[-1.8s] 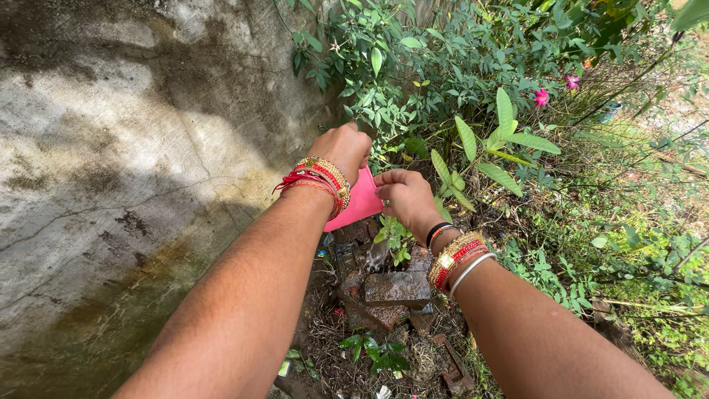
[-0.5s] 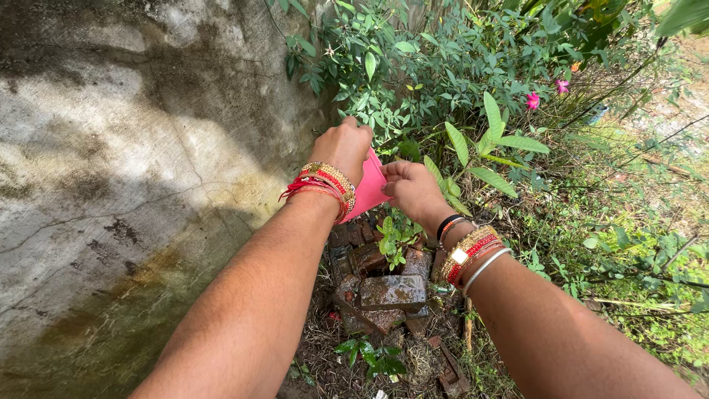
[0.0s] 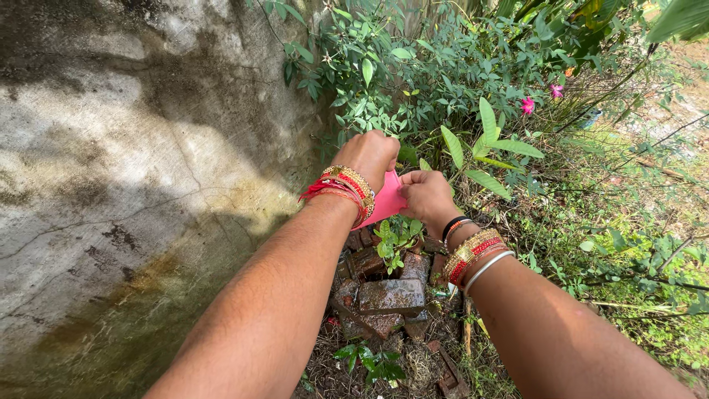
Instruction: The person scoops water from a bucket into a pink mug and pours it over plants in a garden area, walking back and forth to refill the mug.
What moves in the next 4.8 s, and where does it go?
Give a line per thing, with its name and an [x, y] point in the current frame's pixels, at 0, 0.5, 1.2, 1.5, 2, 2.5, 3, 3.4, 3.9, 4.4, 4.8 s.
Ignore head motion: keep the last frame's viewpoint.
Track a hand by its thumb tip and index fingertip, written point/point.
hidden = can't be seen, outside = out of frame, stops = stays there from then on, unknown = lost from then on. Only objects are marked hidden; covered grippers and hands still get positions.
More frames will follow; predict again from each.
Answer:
pink plastic mug: [379, 197] [385, 182] [387, 180] [387, 180] [390, 179] [390, 177] [382, 171] [379, 172] [376, 173] [409, 174] [492, 210]
left hand: [379, 163]/[385, 164] [400, 138]/[367, 148] [385, 135]/[356, 150] [385, 139]/[361, 148] [388, 146]/[365, 147] [395, 147]/[370, 150] [398, 152]/[370, 148] [402, 162]/[373, 155] [416, 159]/[390, 156] [436, 174]/[400, 157] [517, 200]/[477, 157]
right hand: [398, 189]/[395, 191] [414, 179]/[403, 180] [415, 178]/[404, 178] [419, 178]/[406, 177] [420, 179]/[413, 176] [415, 178]/[408, 175] [397, 183]/[402, 163] [400, 180]/[399, 172] [414, 178]/[410, 173] [430, 174]/[429, 182] [511, 204]/[513, 192]

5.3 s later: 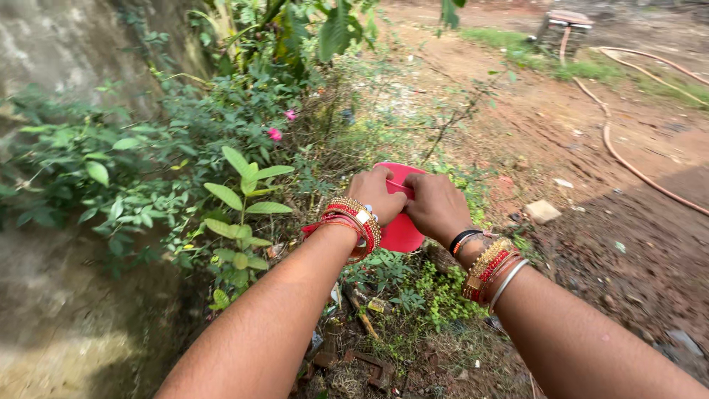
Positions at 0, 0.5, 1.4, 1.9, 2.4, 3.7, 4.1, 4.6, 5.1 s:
pink plastic mug: [398, 207] [538, 253] outside outside hidden hidden hidden hidden hidden
left hand: [401, 195]/[389, 172] [531, 256]/[510, 240] outside outside unknown
right hand: [402, 199]/[408, 192] [541, 250]/[541, 246] outside outside unknown

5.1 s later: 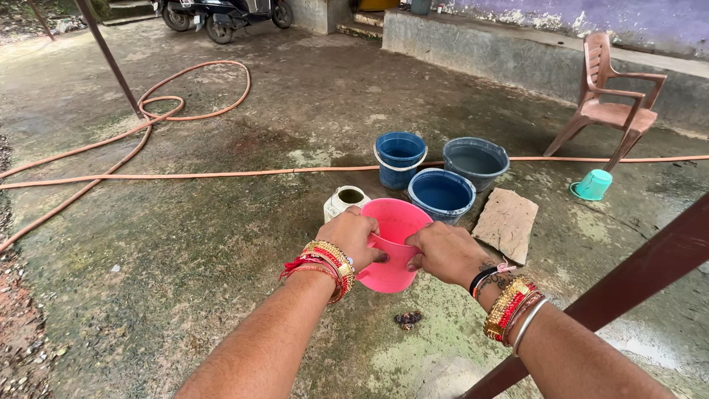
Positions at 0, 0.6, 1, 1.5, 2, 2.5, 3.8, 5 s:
pink plastic mug: [391, 244] [380, 170] [395, 149] [435, 118] [457, 112] [469, 106] [449, 176] [440, 206]
left hand: [385, 265]/[373, 236] [362, 187]/[361, 168] [379, 162]/[379, 147] [419, 127]/[418, 117] [441, 115]/[441, 110] [454, 108]/[457, 104] [432, 174]/[439, 173] [430, 206]/[431, 206]
right hand: [409, 266]/[411, 257] [388, 191]/[392, 188] [405, 165]/[408, 162] [443, 129]/[444, 126] [463, 122]/[464, 120] [471, 117]/[476, 115] [451, 182]/[456, 180] [439, 205]/[448, 201]

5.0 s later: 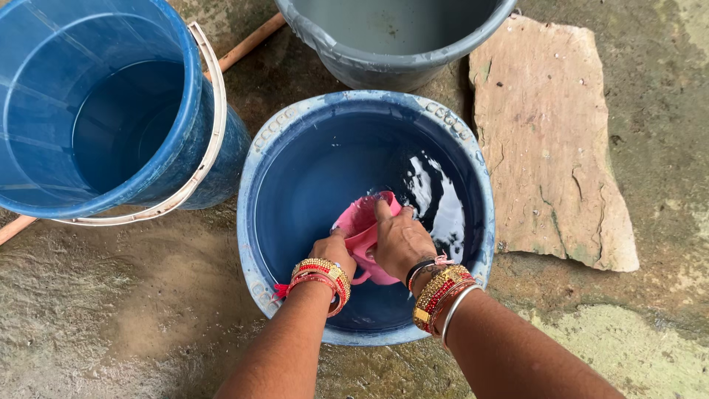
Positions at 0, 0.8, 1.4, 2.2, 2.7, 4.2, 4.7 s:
pink plastic mug: [370, 237] [375, 247] [422, 192] hidden hidden hidden hidden
left hand: [343, 254]/[343, 236] [356, 282]/[355, 244] [383, 275]/[349, 228] unknown
right hand: [370, 249]/[384, 205] [380, 277]/[390, 267] [447, 268]/[474, 240] unknown

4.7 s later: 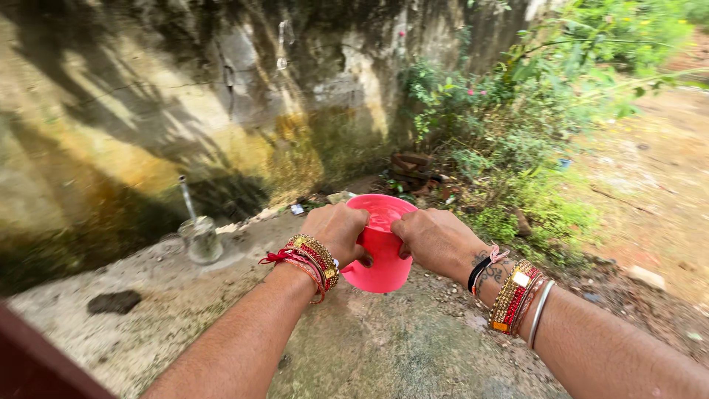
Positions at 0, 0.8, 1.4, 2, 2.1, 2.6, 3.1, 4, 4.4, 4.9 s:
pink plastic mug: [379, 243] [465, 182] [468, 139] [482, 114] [487, 113] [505, 111] [503, 96] [527, 85] [538, 85] [544, 84]
left hand: [370, 267]/[355, 237] [452, 195]/[450, 169] [457, 148]/[456, 129] [472, 122]/[472, 107] [477, 121]/[478, 106] [495, 120]/[494, 108] [497, 97]/[496, 81] [526, 88]/[519, 86] [537, 84]/[531, 81] [541, 84]/[538, 82]
right hand: [409, 242]/[405, 242] [491, 180]/[487, 182] [485, 137]/[485, 138] [496, 115]/[496, 113] [500, 113]/[500, 112] [519, 112]/[517, 109] [513, 97]/[515, 95] [536, 82]/[538, 81] [543, 85]/[560, 70] [542, 78]/[554, 75]

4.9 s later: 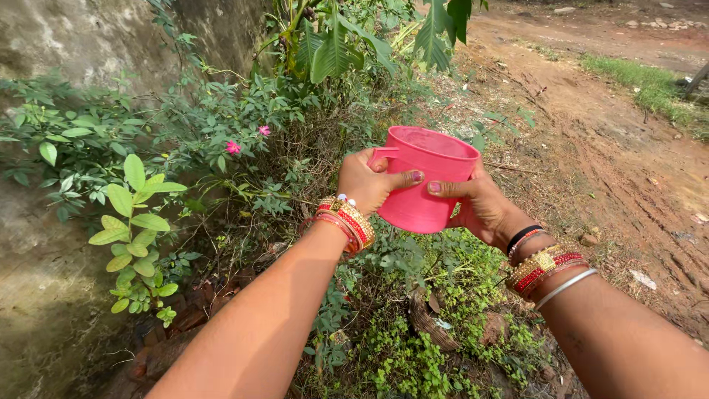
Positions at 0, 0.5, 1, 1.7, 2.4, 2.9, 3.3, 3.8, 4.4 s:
pink plastic mug: [427, 181] [428, 167] [439, 167] [434, 171] stops
left hand: [417, 179]/[400, 164] [422, 167]/[395, 166] [430, 169]/[402, 170] [428, 170]/[399, 173] [425, 172]/[397, 175] [429, 170]/[403, 172] [431, 170]/[406, 173] [429, 171]/[404, 175] [425, 171]/[399, 174]
right hand: [428, 185]/[443, 142] [431, 165]/[439, 136] [443, 162]/[445, 140] [438, 163]/[430, 149] [438, 162]/[428, 155] [442, 162]/[432, 157] [445, 162]/[433, 157] [442, 163]/[433, 157] [438, 162]/[430, 158]

